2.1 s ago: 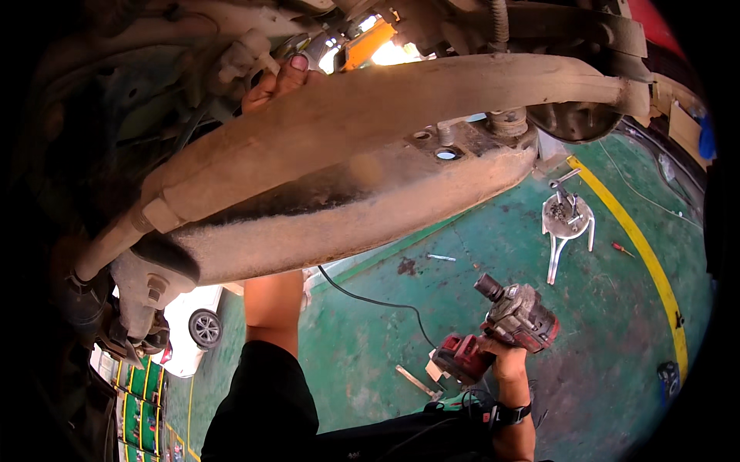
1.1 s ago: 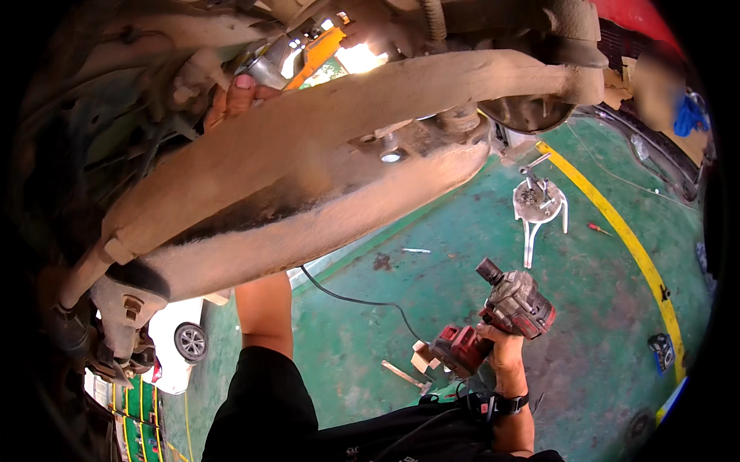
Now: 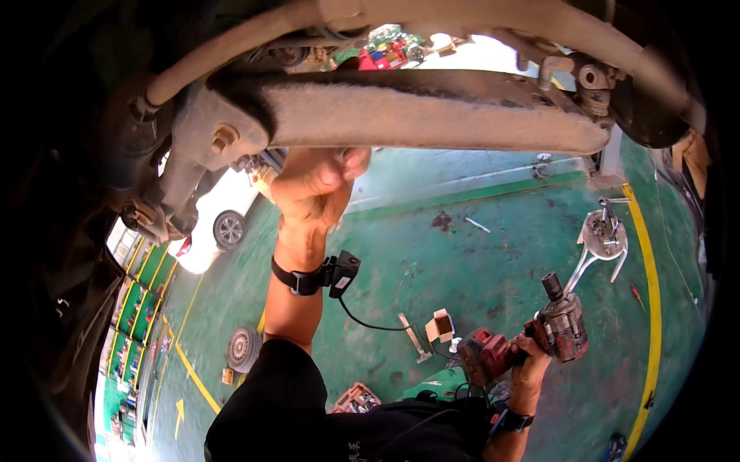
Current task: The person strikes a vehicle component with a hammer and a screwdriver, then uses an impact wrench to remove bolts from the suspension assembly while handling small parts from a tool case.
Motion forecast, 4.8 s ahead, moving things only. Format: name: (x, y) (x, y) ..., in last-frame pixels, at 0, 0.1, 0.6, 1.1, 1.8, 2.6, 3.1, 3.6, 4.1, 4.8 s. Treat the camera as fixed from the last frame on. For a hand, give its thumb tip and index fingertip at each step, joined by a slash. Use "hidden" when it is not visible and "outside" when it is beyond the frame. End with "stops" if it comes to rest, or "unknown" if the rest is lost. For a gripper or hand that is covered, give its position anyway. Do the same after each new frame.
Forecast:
red cordless impact wrench: (546, 337) (544, 336) (531, 335) (478, 370) (473, 371) (400, 363) (348, 386) (334, 389) (360, 393) (375, 398)
dark impact socket: (552, 285) (550, 284) (532, 290) (489, 341) (476, 352) (356, 362) (312, 415) (333, 441) (394, 431) (390, 426)
dark suspension bolt: (345, 156) (357, 153) (406, 282) (394, 348) (433, 337) hidden hidden hidden hidden hidden
left hand: (329, 172)/(346, 114) (322, 158)/(359, 114) (401, 281)/(412, 273) (392, 351)/(398, 345) (433, 344)/(429, 335) (357, 356)/(364, 358) (308, 412)/(312, 412) (329, 437)/(333, 436) (393, 428)/(396, 429) (393, 423)/(389, 428)
right hand: (522, 337)/(530, 325) (521, 338)/(528, 325) (509, 340)/(513, 329) (465, 372)/(468, 366) (459, 376)/(463, 374) (392, 382)/(393, 374) (350, 406)/(348, 401) (339, 403)/(339, 398) (363, 402)/(365, 400) (378, 408)/(380, 407)

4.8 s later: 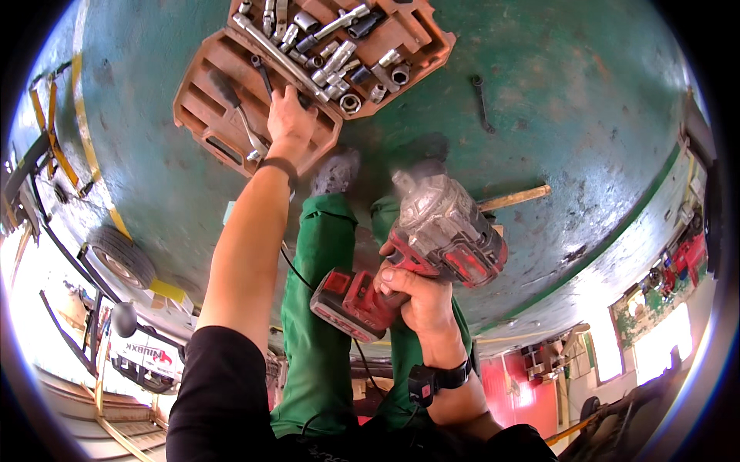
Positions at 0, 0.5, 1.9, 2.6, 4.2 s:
red cordless impact wrench: (428, 248) (438, 400) outside outside outside
dark impact socket: (303, 100) (338, 414) hidden hidden hidden
left hand: (311, 109)/(294, 93) (273, 432)/(389, 365) unknown
right hand: (386, 276)/(388, 240) (380, 428)/(387, 398) outside outside outside

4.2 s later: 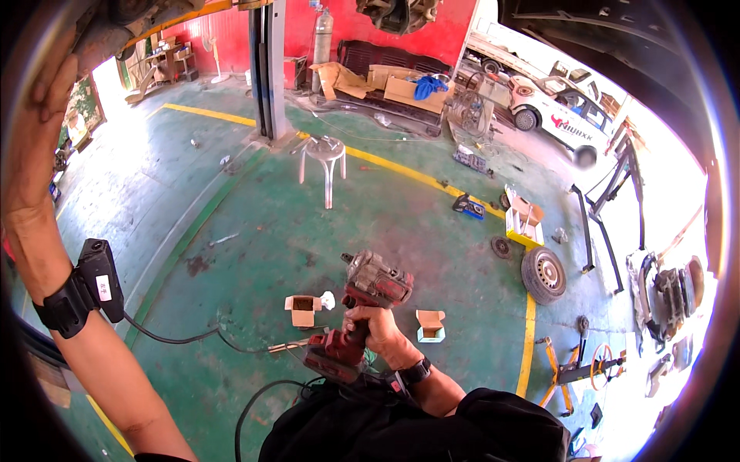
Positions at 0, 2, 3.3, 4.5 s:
red cordless impact wrench: (368, 298) (364, 329) (353, 448) (367, 440)
dark impact socket: hidden hidden (325, 373) (356, 403)
right hand: (350, 312)/(347, 301) (340, 341)/(340, 326) (335, 441)/(342, 435) (359, 435)/(360, 433)

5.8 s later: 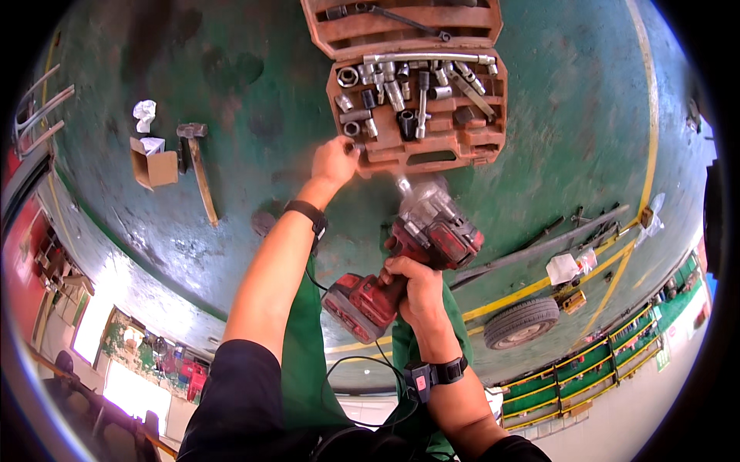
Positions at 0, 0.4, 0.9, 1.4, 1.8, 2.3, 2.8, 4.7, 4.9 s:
red cordless impact wrench: (422, 245) (425, 240) (415, 245) (441, 244) (455, 248) (433, 254) (449, 257) (355, 258) (324, 322)
black deep socket: hidden hidden hidden hidden hidden (387, 149) (419, 126) (313, 200) (252, 260)
dark combination wrench: (289, 176) (289, 176) (289, 176) (289, 176) (289, 176) hidden hidden (291, 219) (162, 371)
left hand: (359, 150)/(351, 142) (358, 161)/(353, 152) (355, 150)/(349, 141) (431, 106)/(407, 91) (405, 113)/(395, 103) (383, 151)/(381, 156) (418, 135)/(422, 126) (265, 215)/(275, 221) (153, 394)/(169, 396)
right hand: (391, 263)/(394, 242) (391, 259)/(393, 241) (380, 260)/(384, 242) (405, 255)/(411, 236) (418, 256)/(424, 237) (400, 262)/(408, 243) (415, 265)/(423, 245) (339, 287)/(335, 259) (312, 336)/(307, 325)

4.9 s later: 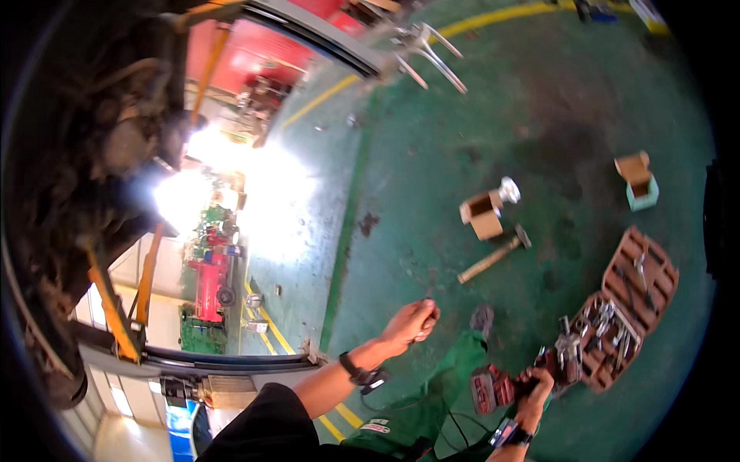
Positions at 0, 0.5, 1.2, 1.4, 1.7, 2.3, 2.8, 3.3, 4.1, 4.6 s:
red cordless impact wrench: (553, 367) (568, 373) (543, 390) (534, 410) (531, 443) (502, 461) (354, 367) (321, 295) (290, 204) (159, 152)
black deep socket: (564, 325) (584, 313) (562, 318) (561, 334) (568, 366) (507, 368) (377, 297) (361, 280) (304, 178) (116, 120)
dark combination wrench: (429, 298) (87, 196) hidden hidden hidden hidden hidden hidden hidden hidden
left hand: (434, 300)/(438, 314) (112, 193)/(144, 189) unknown
right hand: (539, 370)/(538, 365) (541, 392)/(544, 382) (507, 414)/(510, 394) (502, 417)/(500, 416) (490, 446)/(492, 440) (442, 452)/(464, 432) (318, 362)/(333, 346) (307, 327)/(325, 302) (109, 347)/(91, 345) unknown

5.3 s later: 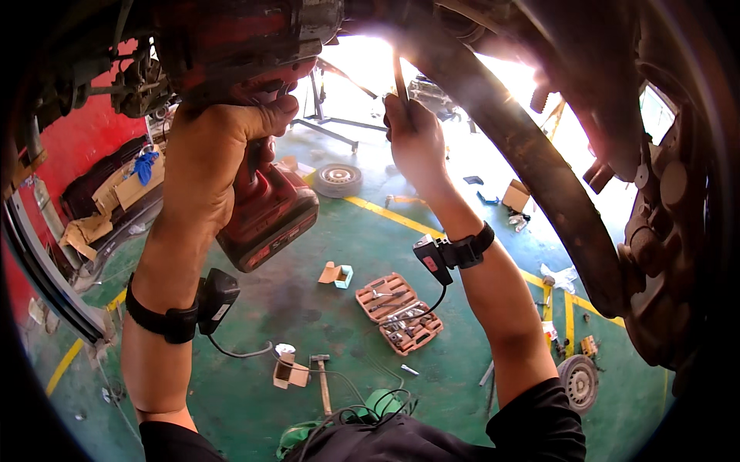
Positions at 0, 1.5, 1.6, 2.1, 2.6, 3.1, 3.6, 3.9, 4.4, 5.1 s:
red cordless impact wrench: (249, 81) (232, 101) (236, 105) (235, 104) (251, 106) (269, 136) (233, 242) (234, 276) (248, 368) (204, 442)
black deep socket: hidden hidden hidden hidden hidden hidden (257, 139) (284, 224) (277, 329) (232, 425)
dark combination wrench: (401, 87) (400, 94) (399, 99) (404, 99) (402, 119) (407, 108) (377, 141) (321, 195) (309, 323) (287, 363)
left hand: (288, 106)/(279, 97) (286, 86)/(285, 77) (286, 86)/(281, 78) (295, 84)/(281, 86) (293, 82)/(304, 91) (270, 121)/(304, 103) (228, 269)/(275, 241) (245, 308)/(268, 295) (263, 384)/(271, 376) (215, 454)/(222, 449)
right hand: (388, 99)/(388, 123) (385, 96)/(386, 122) (388, 97)/(388, 121) (390, 96)/(390, 116) (391, 89)/(394, 108) (395, 89)/(398, 95) (367, 98)/(348, 114) (283, 203)/(290, 225) (276, 326)/(289, 328) (277, 364)/(283, 375)

